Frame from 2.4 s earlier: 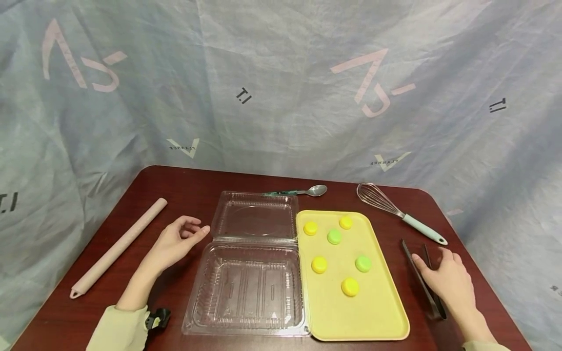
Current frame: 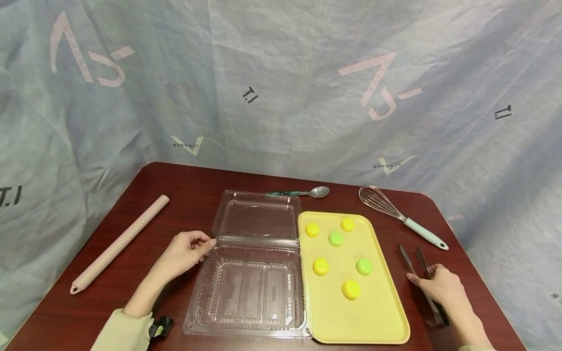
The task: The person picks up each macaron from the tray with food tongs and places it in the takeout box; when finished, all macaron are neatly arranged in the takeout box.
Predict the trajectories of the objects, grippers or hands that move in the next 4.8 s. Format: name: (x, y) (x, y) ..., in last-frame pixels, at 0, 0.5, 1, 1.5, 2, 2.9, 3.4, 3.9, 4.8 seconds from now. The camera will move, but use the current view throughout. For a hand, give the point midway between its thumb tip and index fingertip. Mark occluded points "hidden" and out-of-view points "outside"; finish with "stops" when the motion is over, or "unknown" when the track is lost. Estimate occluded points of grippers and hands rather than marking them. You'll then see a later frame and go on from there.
metal food tongs: (422, 279) (422, 263) (419, 243) (399, 238) (383, 237) (371, 241) (371, 241) (373, 240) (358, 233)
yellow macaron: (348, 225) (348, 225) (348, 225) (348, 225) (348, 225) (348, 225) (348, 227) (350, 223) (331, 215)
right hand: (422, 274) (422, 258) (417, 242) (396, 237) (379, 237) (370, 239) (370, 239) (370, 238) (356, 234)

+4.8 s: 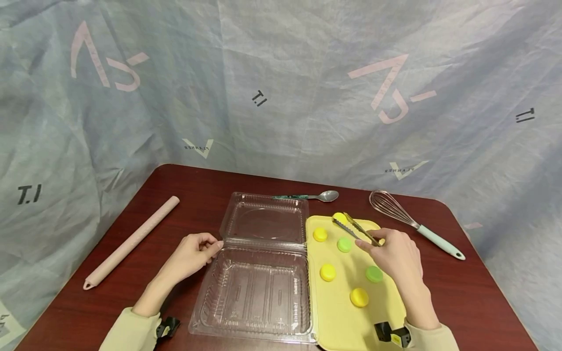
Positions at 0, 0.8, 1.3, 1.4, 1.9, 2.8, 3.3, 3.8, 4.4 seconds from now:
metal food tongs: (366, 239) (327, 248) (300, 259) (296, 262) (272, 275) (265, 282) stops
yellow macaron: (339, 219) (297, 231) (267, 246) (261, 249) (242, 264) (238, 273) stops
right hand: (364, 239) (326, 249) (298, 261) (292, 264) (271, 276) (264, 287) (265, 291) (263, 286) (266, 282)

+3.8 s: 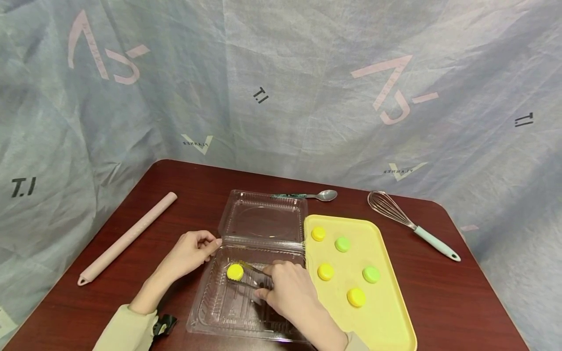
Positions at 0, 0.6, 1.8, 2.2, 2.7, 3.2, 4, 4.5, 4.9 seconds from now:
metal food tongs: (263, 281) (264, 279) (322, 241) (349, 229) (361, 232) (345, 239) (341, 244) stops
right hand: (261, 285) (264, 281) (319, 241) (348, 231) (360, 233) (346, 242) (342, 247) stops

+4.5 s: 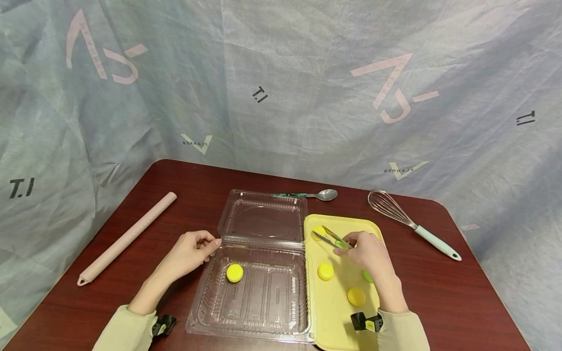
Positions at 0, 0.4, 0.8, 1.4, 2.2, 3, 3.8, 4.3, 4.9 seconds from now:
metal food tongs: (341, 244) (341, 243) (341, 243) (345, 238) (335, 238) (305, 250) (280, 266) (267, 284) (262, 297)
yellow macaron: (319, 233) (319, 233) (319, 232) (321, 224) (308, 221) (275, 234) (247, 258) (233, 282) (229, 296)
right hand: (342, 248) (342, 247) (343, 247) (343, 240) (332, 241) (303, 250) (277, 268) (265, 287) (260, 300)

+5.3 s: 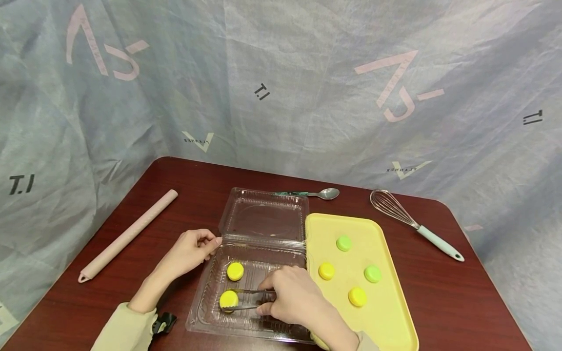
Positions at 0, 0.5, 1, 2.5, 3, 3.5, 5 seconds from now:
metal food tongs: (262, 299) (261, 299) (261, 299) (274, 285) (300, 262) (338, 244) (372, 254)
right hand: (259, 305) (260, 308) (260, 307) (273, 288) (296, 267) (333, 244) (371, 256)

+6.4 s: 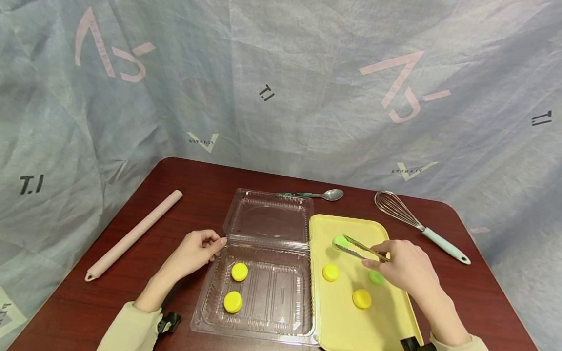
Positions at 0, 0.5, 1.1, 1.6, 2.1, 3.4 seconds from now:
metal food tongs: (372, 255) (361, 253) (335, 258) (316, 266) (306, 272) (296, 280)
green macaron: (341, 243) (326, 239) (301, 245) (282, 256) (273, 264) (266, 274)
right hand: (368, 258) (357, 256) (333, 259) (315, 267) (303, 273) (295, 284)

